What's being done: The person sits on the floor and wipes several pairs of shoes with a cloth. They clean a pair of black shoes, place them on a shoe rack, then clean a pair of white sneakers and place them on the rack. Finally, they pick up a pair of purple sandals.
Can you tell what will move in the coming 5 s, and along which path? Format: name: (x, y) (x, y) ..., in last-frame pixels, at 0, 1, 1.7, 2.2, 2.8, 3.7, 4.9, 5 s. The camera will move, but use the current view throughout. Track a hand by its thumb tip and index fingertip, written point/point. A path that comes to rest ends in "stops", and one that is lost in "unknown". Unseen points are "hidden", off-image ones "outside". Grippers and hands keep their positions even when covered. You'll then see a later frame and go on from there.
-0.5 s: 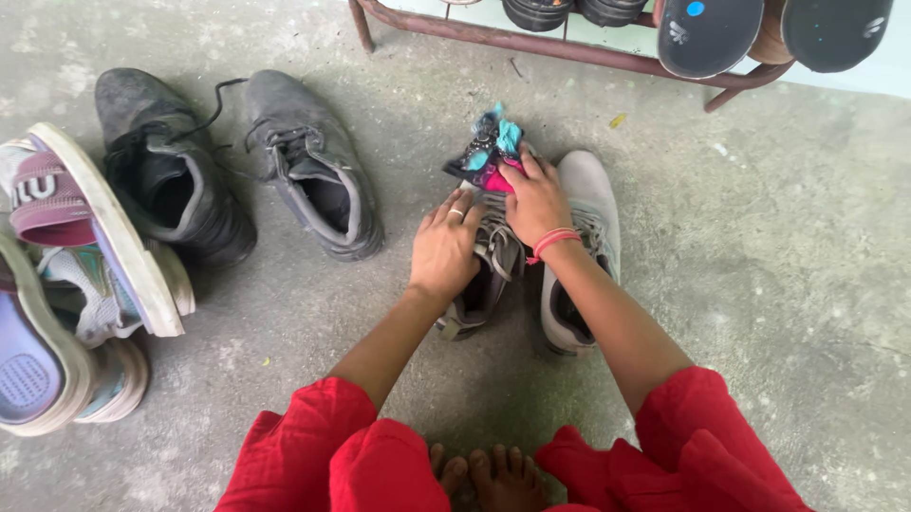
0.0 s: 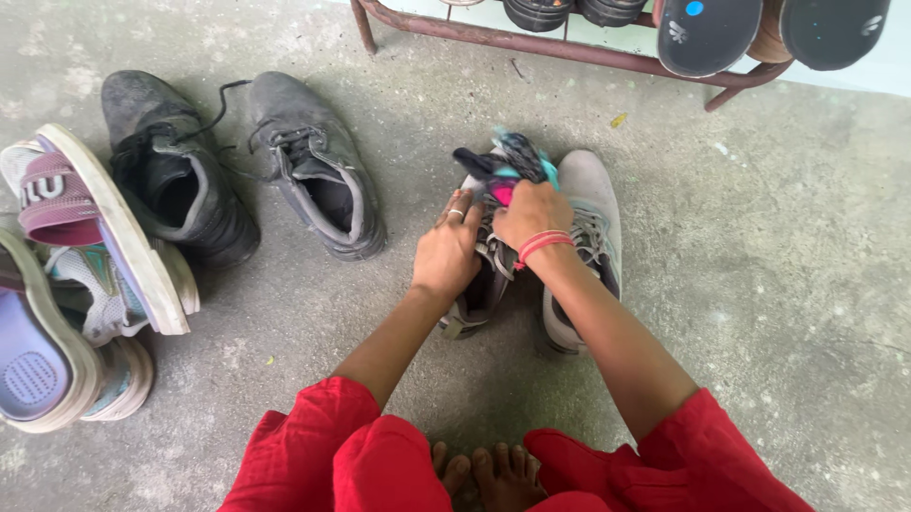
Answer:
dark patterned cloth with pink and teal: (507, 168) (509, 198) (523, 174) (527, 204) (674, 246) (630, 307) hidden hidden
light grey lace-up sneaker: (481, 259) (489, 243) (491, 245) (494, 245) (496, 238) (503, 238) outside outside
light grey lace-up sneaker: (588, 245) (588, 245) (588, 245) (588, 245) (588, 245) (592, 240) outside outside
left hand: (464, 249)/(478, 204) (465, 249)/(477, 203) (466, 248)/(475, 207) (468, 254)/(476, 210) (469, 250)/(480, 204) (496, 350)/(489, 321) outside outside
right hand: (503, 210)/(520, 206) (520, 194)/(535, 199) (519, 207)/(539, 206) (545, 198)/(537, 204) (663, 230)/(675, 215) (556, 342)/(567, 310) unknown

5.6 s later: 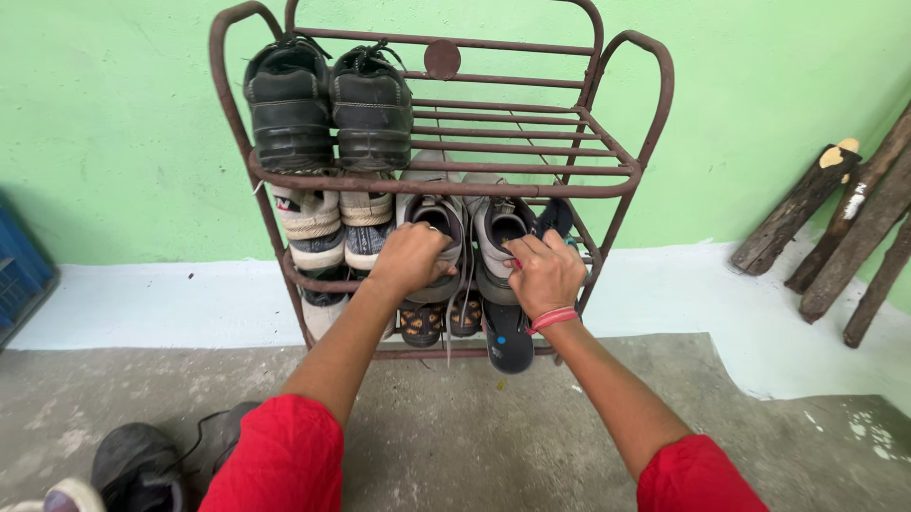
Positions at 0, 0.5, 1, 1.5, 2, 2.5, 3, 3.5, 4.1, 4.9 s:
dark patterned cloth with pink and teal: (551, 225) (532, 213) (396, 294) outside outside outside outside outside (478, 470) (474, 480)
purple slide sandal: outside outside outside outside outside outside (267, 487) outside outside (398, 510)
purple slide sandal: (71, 499) (71, 499) (71, 499) (71, 499) outside outside (354, 452) (464, 484) stops
left hand: (453, 273)/(444, 251) (458, 266)/(451, 238) (327, 346)/(318, 301) outside outside outside (260, 474)/(225, 463) (392, 508)/(373, 475) (442, 509)/(447, 474) (432, 499)/(435, 477)
right hand: (511, 258)/(510, 248) (491, 237)/(490, 220) (318, 317)/(310, 318) outside outside outside/(139, 509) (392, 471)/(390, 446) outside/(495, 484) (473, 448)/(483, 455) (457, 509)/(456, 481)

